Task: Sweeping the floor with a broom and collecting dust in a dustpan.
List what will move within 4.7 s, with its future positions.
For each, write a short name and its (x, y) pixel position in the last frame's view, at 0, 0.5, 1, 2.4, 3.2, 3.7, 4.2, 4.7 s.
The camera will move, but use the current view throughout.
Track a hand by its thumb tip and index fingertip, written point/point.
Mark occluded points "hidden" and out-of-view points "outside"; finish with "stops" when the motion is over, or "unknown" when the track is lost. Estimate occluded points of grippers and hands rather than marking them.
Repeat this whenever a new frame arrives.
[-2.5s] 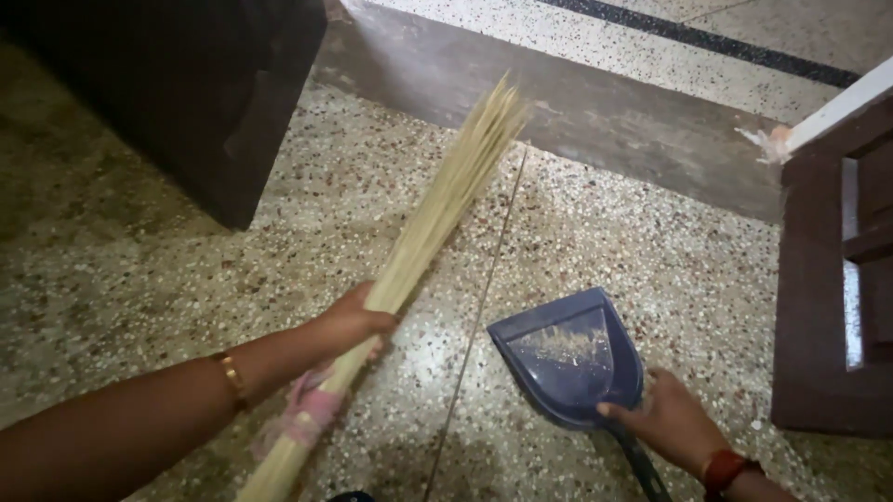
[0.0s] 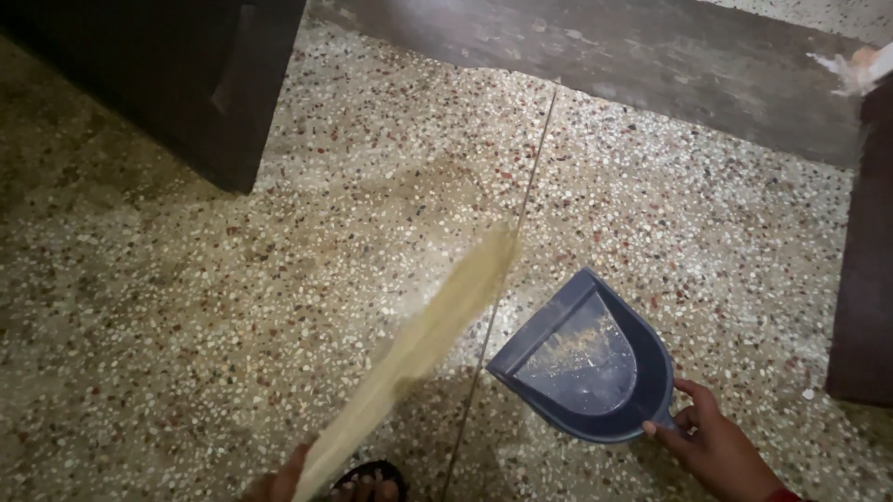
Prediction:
straw stick broom: hidden hidden hidden (407, 213) (453, 322) (419, 346) (355, 479) (367, 490)
blue plastic dustpan: (589, 363) (602, 368) (603, 371) (592, 395) (652, 411) (651, 423) (617, 426) (618, 426)
right hand: (645, 427)/(675, 382) (660, 432)/(687, 389) (662, 437)/(692, 397) (652, 470)/(685, 428) (726, 475)/(751, 423) (708, 494)/(744, 452) outside/(701, 475) (651, 486)/(688, 452)

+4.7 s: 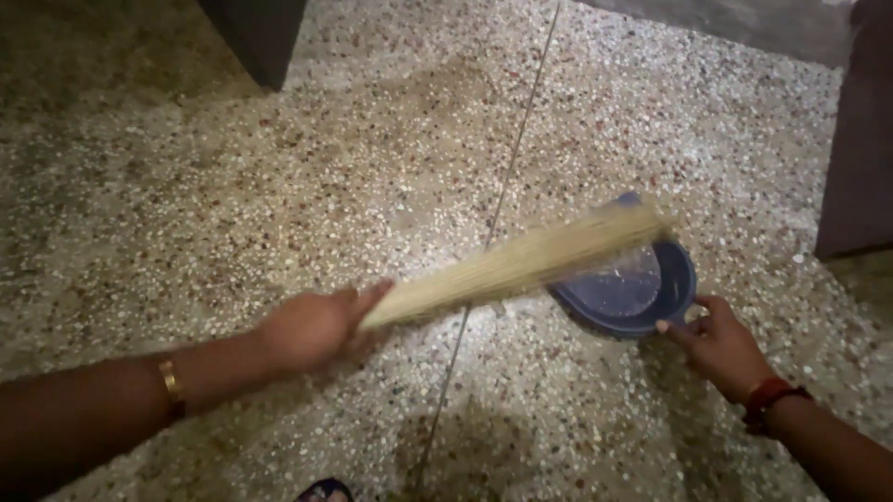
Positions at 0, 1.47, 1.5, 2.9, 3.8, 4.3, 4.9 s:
straw stick broom: (398, 303) (401, 294) (395, 287) (466, 349) (455, 345) (455, 334) (440, 299)
blue plastic dustpan: (628, 283) (637, 290) (633, 285) (697, 340) (728, 359) (741, 373) (722, 353)
left hand: (368, 336)/(385, 286) (381, 322)/(398, 276) (378, 313)/(390, 267) (442, 377)/(458, 327) (440, 372)/(457, 328) (438, 362)/(445, 316) (437, 328)/(438, 279)
right hand: (659, 325)/(694, 304) (679, 342)/(718, 315) (678, 341)/(717, 316) (739, 391)/(780, 371) (792, 433)/(830, 410) (810, 453)/(847, 430) (782, 422)/(833, 398)

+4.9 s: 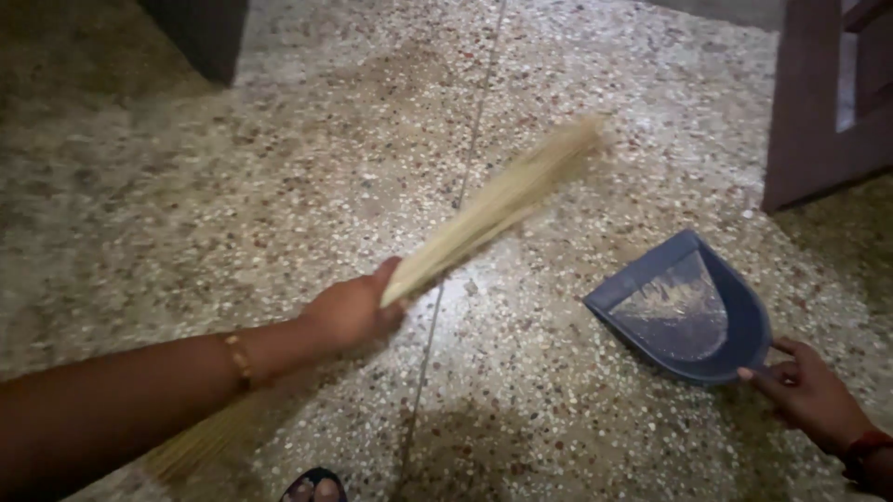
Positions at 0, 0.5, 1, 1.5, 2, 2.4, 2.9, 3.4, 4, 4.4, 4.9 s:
straw stick broom: (405, 282) (424, 323) (299, 295) (336, 332) (340, 343) (323, 270) (381, 325) (437, 162) (577, 167) (503, 214) (404, 277)
blue plastic dustpan: (684, 312) (681, 313) (591, 328) (546, 296) (558, 307) (559, 304) (578, 296) (726, 301) (722, 293) (717, 300) (625, 295)
left hand: (403, 311)/(402, 262) (416, 345)/(427, 299) (288, 334)/(279, 285) (325, 372)/(324, 318) (317, 377)/(323, 322) (322, 302)/(306, 261) (367, 354)/(376, 305) (444, 181)/(421, 149) (555, 170)/(565, 155) (468, 221)/(504, 201) (384, 308)/(384, 257)
right hand: (739, 371)/(785, 346) (721, 361)/(757, 338) (648, 380)/(675, 341) (593, 346)/(628, 314) (603, 356)/(637, 323) (608, 358)/(643, 324) (628, 344)/(655, 313) (758, 366)/(785, 359) (758, 361)/(795, 353) (753, 367)/(790, 355) (669, 358)/(703, 339)

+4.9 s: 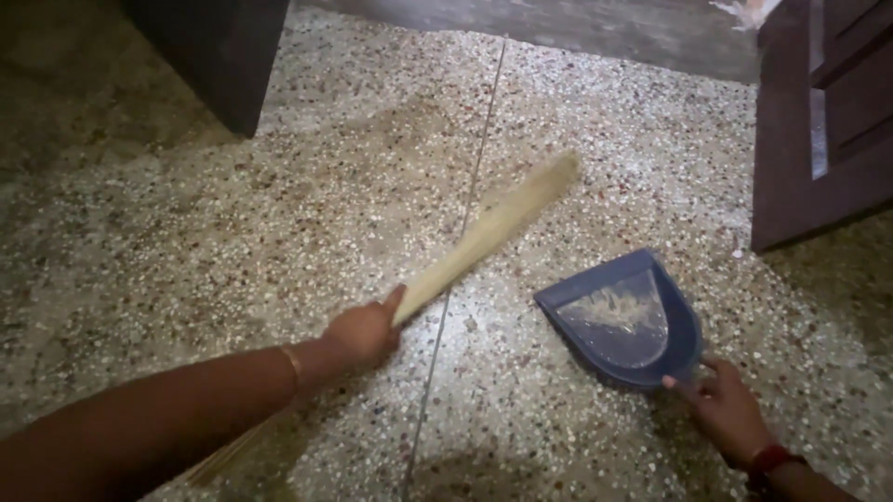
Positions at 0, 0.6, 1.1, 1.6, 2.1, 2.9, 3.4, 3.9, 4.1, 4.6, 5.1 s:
straw stick broom: (412, 300) (248, 321) (268, 270) (233, 285) outside outside outside outside outside outside outside
blue plastic dustpan: (625, 321) (528, 274) (441, 244) (371, 208) (228, 207) outside (49, 397) (80, 413) (118, 390) (185, 372) (211, 350)
left hand: (392, 328)/(394, 282) (254, 352)/(237, 305) (265, 297)/(243, 284) (227, 387)/(194, 396) outside outside outside outside outside outside outside
right hand: (670, 381)/(704, 364) (570, 323)/(605, 297) (485, 287)/(510, 257) (425, 248)/(446, 216) (307, 228)/(327, 177) (63, 469)/(108, 416) (115, 414)/(155, 368) (147, 420)/(179, 375) (180, 401)/(212, 359) (246, 383)/(269, 343) (280, 371)/(297, 335)

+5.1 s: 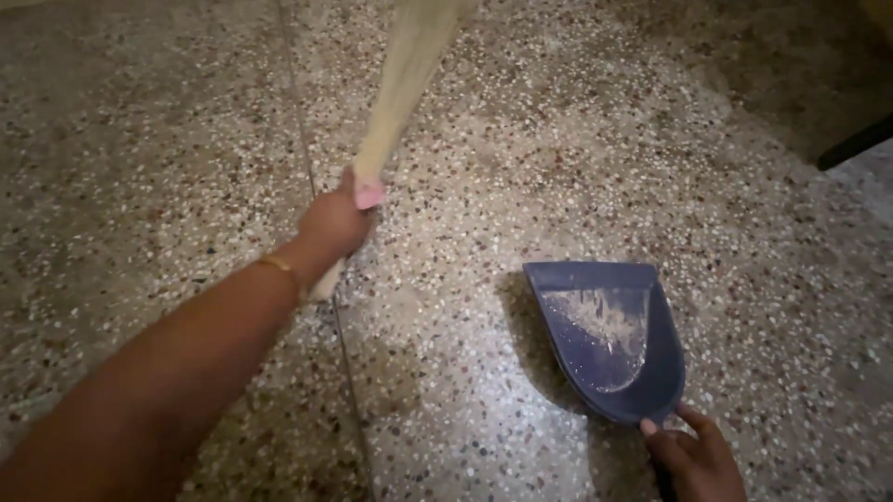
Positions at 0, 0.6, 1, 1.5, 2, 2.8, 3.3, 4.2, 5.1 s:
straw stick broom: (385, 128) (557, 242) (321, 150) (512, 273) (358, 177) (577, 298) (529, 271) (632, 397) (609, 381)
blue plastic dustpan: (610, 336) (676, 374) (678, 364) (652, 329) (677, 306) (729, 482) (748, 487) (842, 481) outside
left hand: (372, 212)/(356, 164) (478, 285)/(490, 240) (318, 238)/(292, 194) (438, 351)/(442, 314) (331, 289)/(311, 241) (483, 372)/(491, 308) (486, 366)/(462, 313) (492, 444)/(531, 386) (523, 460)/(530, 389)
right hand: (649, 430)/(673, 416) (704, 469)/(713, 473) (698, 469)/(703, 456) (669, 417)/(696, 413) (699, 397)/(735, 394) outside outside outside outside

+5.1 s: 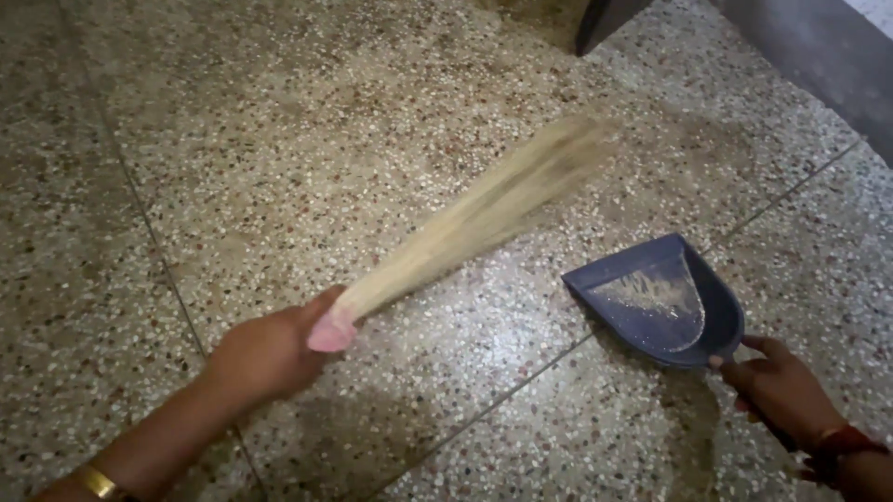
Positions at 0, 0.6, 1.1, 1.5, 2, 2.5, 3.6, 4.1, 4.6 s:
straw stick broom: (409, 265) (428, 270) (386, 301) (436, 322) (456, 287) (484, 229) (505, 308) (467, 291) (450, 292)
blue plastic dustpan: (659, 303) (664, 302) (640, 307) (631, 311) (628, 301) (656, 295) (681, 320) (683, 328) hidden
left hand: (345, 354)/(348, 298) (342, 353)/(361, 288) (315, 403)/(303, 340) (324, 422)/(338, 354) (401, 340)/(390, 306) (460, 243)/(461, 222) (462, 328)/(494, 287) (438, 319)/(456, 269) (421, 321)/(437, 270)
right hand: (714, 362)/(750, 344) (718, 362)/(751, 345) (696, 364)/(726, 341) (683, 361)/(707, 336) (684, 360)/(710, 334) (702, 356)/(729, 341) (721, 384)/(756, 370) (736, 399)/(768, 381) unknown

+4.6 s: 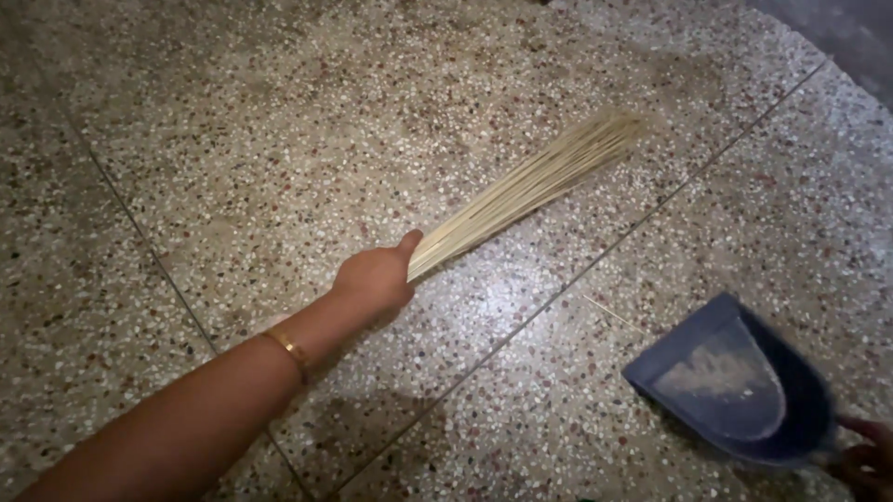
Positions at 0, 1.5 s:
straw stick broom: (430, 255) (396, 271)
left hand: (403, 285)/(415, 235) (372, 302)/(385, 250)

